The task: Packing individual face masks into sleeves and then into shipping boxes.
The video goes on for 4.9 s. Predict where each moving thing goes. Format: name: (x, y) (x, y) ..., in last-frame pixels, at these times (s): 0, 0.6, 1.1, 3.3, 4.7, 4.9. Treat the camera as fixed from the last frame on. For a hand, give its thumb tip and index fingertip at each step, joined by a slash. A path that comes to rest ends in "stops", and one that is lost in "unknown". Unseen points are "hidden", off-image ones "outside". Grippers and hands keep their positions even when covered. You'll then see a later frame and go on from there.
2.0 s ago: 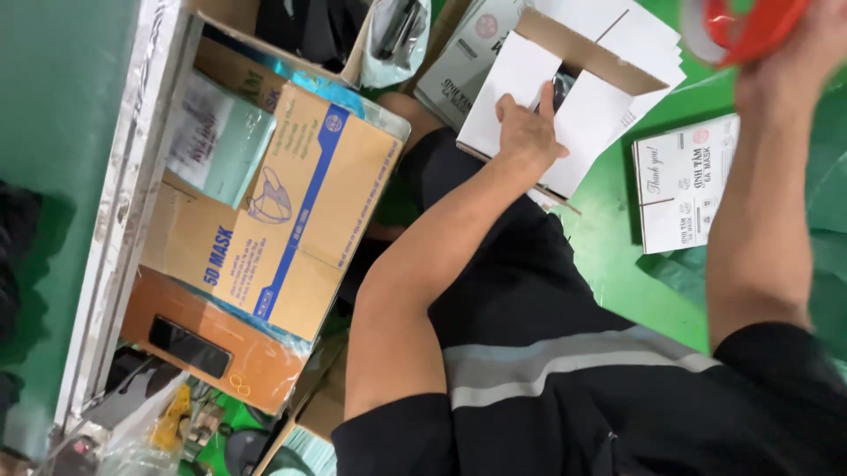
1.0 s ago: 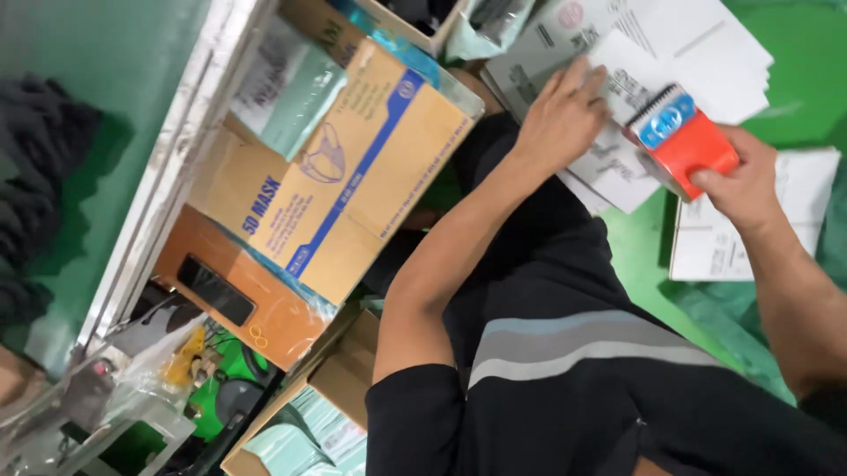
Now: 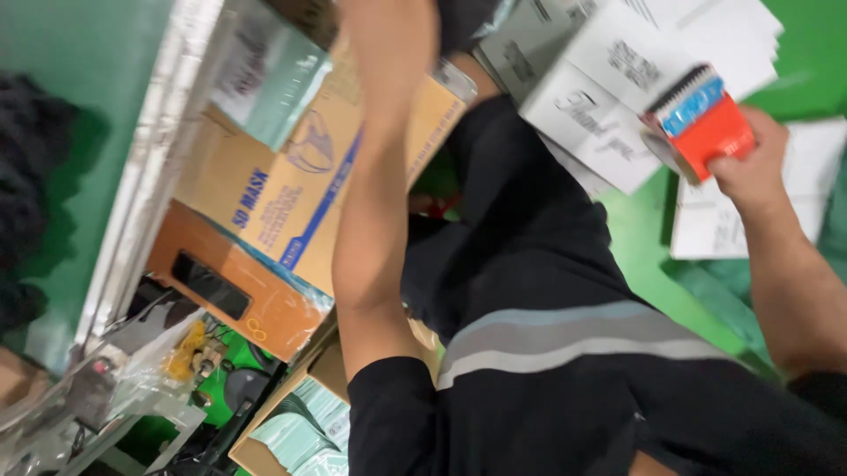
white printed mask box: (609, 95) (604, 107) (610, 118) (589, 120) hidden hidden
red tape dispenser: (699, 126) (690, 135) (675, 131) (716, 193) hidden (763, 93)
single black mask: hidden (620, 77) (621, 68) (578, 106) hidden hidden
stack of black masks: (29, 126) (29, 126) (29, 126) (29, 126) (29, 126) (69, 80)
right hand: (714, 160)/(713, 130) (711, 172)/(702, 125) (693, 165)/(693, 119) (716, 172)/(745, 169) (486, 308)/(442, 264) (506, 262)/(475, 228)

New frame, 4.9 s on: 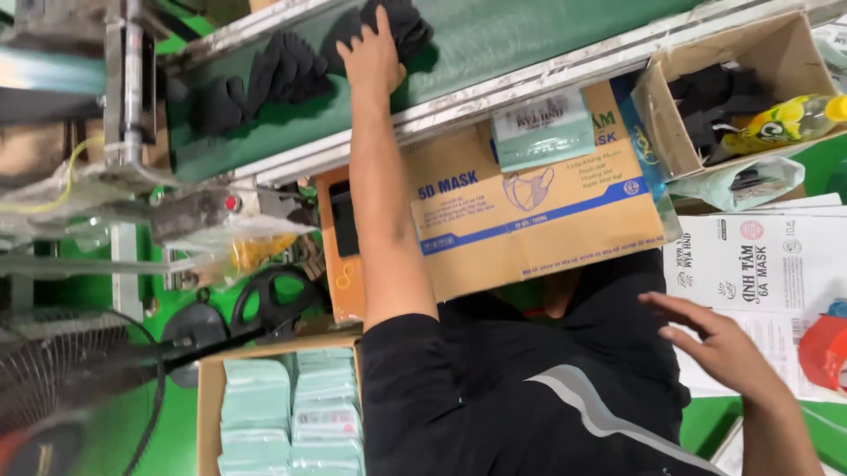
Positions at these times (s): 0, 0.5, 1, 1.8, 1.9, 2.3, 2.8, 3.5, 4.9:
stack of black masks: (390, 33) (560, 167) (596, 257) (496, 256) (493, 249) (494, 236) (485, 236) (529, 251) (567, 266)
mint-green plastic sleeve: hidden hidden hidden hidden hidden (568, 163) (552, 155) (518, 189) (589, 205)
left hand: (387, 54)/(378, 5) (480, 167)/(499, 134) (519, 254)/(515, 199) (507, 269)/(462, 222) (504, 265)/(462, 219) (487, 246)/(470, 227) (472, 233)/(471, 219) (517, 244)/(516, 237) (528, 268)/(529, 249)
right hand: (661, 332)/(651, 293) (586, 245)/(622, 183) (537, 257)/(559, 214) (509, 275)/(503, 205) (504, 276)/(506, 196) (517, 245)/(514, 197) (601, 160)/(594, 154) (550, 194)/(555, 194) (564, 265)/(566, 244)

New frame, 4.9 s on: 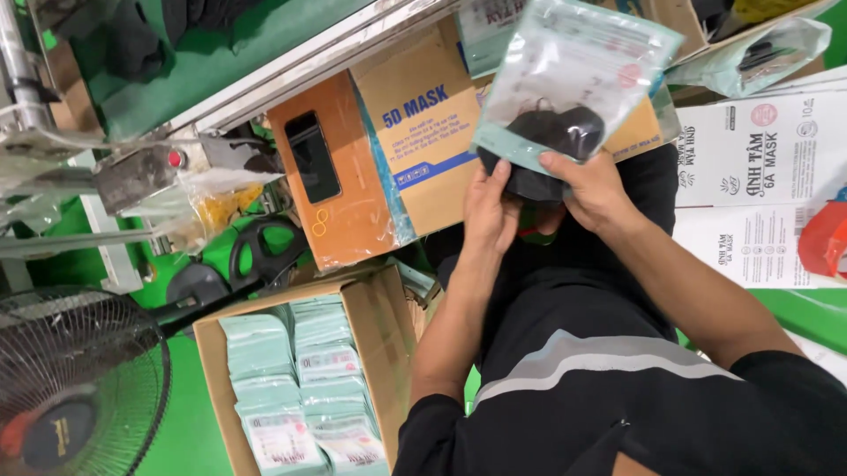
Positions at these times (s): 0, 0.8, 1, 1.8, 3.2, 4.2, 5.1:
stack of black masks: (543, 149) (561, 166) hidden hidden (557, 186) (604, 120) (393, 172)
mint-green plastic sleeve: (572, 86) (553, 156) (563, 195) (557, 202) (560, 181) (610, 111) (392, 157)
stack of black masks: (205, 13) (205, 13) (205, 13) (205, 13) (205, 13) (424, 87) (501, 195)
left hand: (507, 169)/(508, 149) (508, 175)/(504, 165) (553, 216)/(557, 210) (550, 206)/(550, 199) (439, 86)/(414, 55) (432, 115)/(413, 76) (485, 225)/(474, 175)
right hand: (544, 159)/(546, 136) (544, 232)/(547, 211) (580, 193)/(585, 166) (567, 202)/(562, 197) (592, 153)/(587, 152) (676, 72)/(657, 63) (529, 211)/(515, 132)

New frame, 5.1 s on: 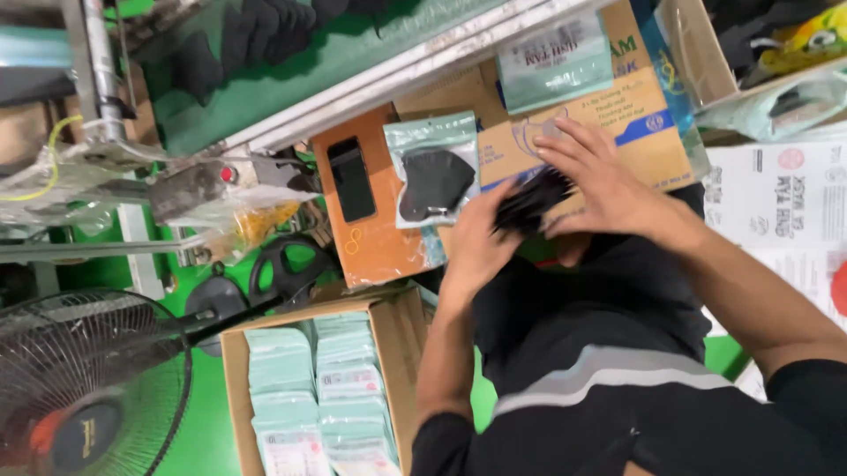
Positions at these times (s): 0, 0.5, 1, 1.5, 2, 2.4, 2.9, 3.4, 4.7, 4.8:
stack of black masks: (532, 201) (558, 157) (520, 169) (529, 152) (537, 181) (555, 219) (573, 186) hidden (520, 249) (508, 241)
mint-green plastic sleeve: (553, 62) (553, 62) (541, 55) (566, 51) (526, 88) (543, 122) (571, 154) (576, 241) (523, 238) (509, 232)
left hand: (513, 231)/(506, 183) (554, 197)/(529, 145) (500, 187)/(467, 151) (505, 169)/(479, 135) (516, 178)/(503, 174) (528, 207)/(515, 191) (518, 225)/(532, 218) (552, 258)/(545, 250) (483, 242)/(481, 235) (460, 230)/(456, 226)
right hand: (556, 219)/(546, 143) (578, 182)/(569, 126) (561, 86)/(553, 62) (565, 125)/(567, 116) (546, 139)/(553, 135) (564, 187)/(569, 134) (561, 218)/(563, 196) (587, 263)/(602, 228) (536, 214)/(538, 208) (520, 198)/(523, 192)

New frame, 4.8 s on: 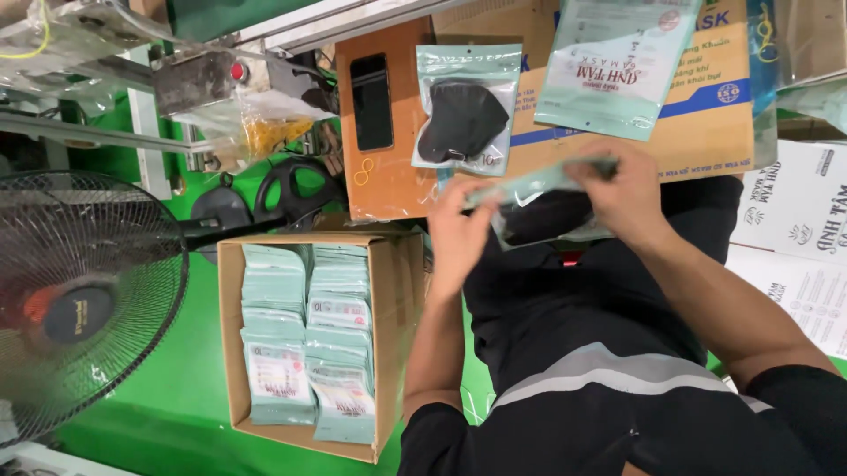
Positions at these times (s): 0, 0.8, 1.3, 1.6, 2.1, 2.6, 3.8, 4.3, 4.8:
stack of black masks: (547, 216) (482, 61) (432, 70) stops
mint-green plastic sleeve: (547, 205) (481, 45) (432, 59) stops
stack of black masks: hidden outside outside (553, 139) (537, 128) (585, 119) (602, 136) hidden hidden
mint-green plastic sleeve: (615, 66) (615, 66) (615, 66) (615, 66) (603, 74) (608, 55) (619, 115) (561, 192) (569, 210)
left hand: (495, 195)/(492, 190) outside outside (530, 171)/(514, 109) (524, 154)/(511, 126) (557, 131)/(566, 114) (519, 168)/(544, 154) (557, 205)/(553, 196) (551, 219)/(550, 202)
right hand: (566, 170)/(569, 164) (456, 152)/(462, 95) (593, 111)/(656, 46) (555, 169)/(592, 80) (600, 126)/(621, 74) (612, 119)/(618, 110) (579, 181)/(589, 156) (584, 198)/(607, 158) (594, 201)/(586, 193)

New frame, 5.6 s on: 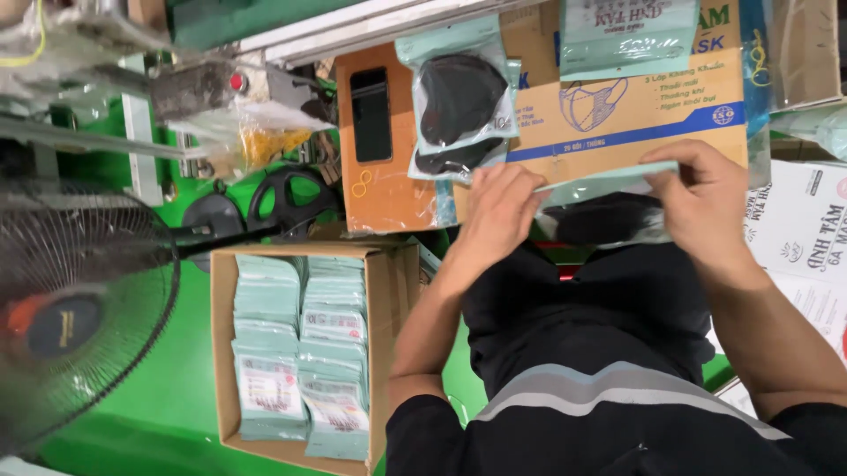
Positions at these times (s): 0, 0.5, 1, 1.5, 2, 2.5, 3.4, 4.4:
stack of black masks: (605, 218) (525, 63) (481, 80) stops
mint-green plastic sleeve: (606, 208) (523, 53) (479, 67) stops
stack of black masks: hidden outside outside (642, 96) (624, 115) (548, 61) (614, 106) (602, 166)
mint-green plastic sleeve: (627, 37) (627, 37) (627, 37) (627, 37) (627, 37) (613, 20) (683, 48) (665, 76)
left hand: (542, 194)/(541, 183) outside outside (603, 142)/(614, 62) (600, 145)/(584, 99) (527, 77)/(519, 53) (566, 115)/(529, 62) (573, 161)/(564, 136)
right hand: (645, 164)/(647, 158) (504, 157)/(501, 107) (514, 130)/(522, 89) (627, 130)/(651, 82) (619, 158)/(686, 80) (630, 67)/(620, 44) (633, 109)/(646, 106) (627, 140)/(657, 84)

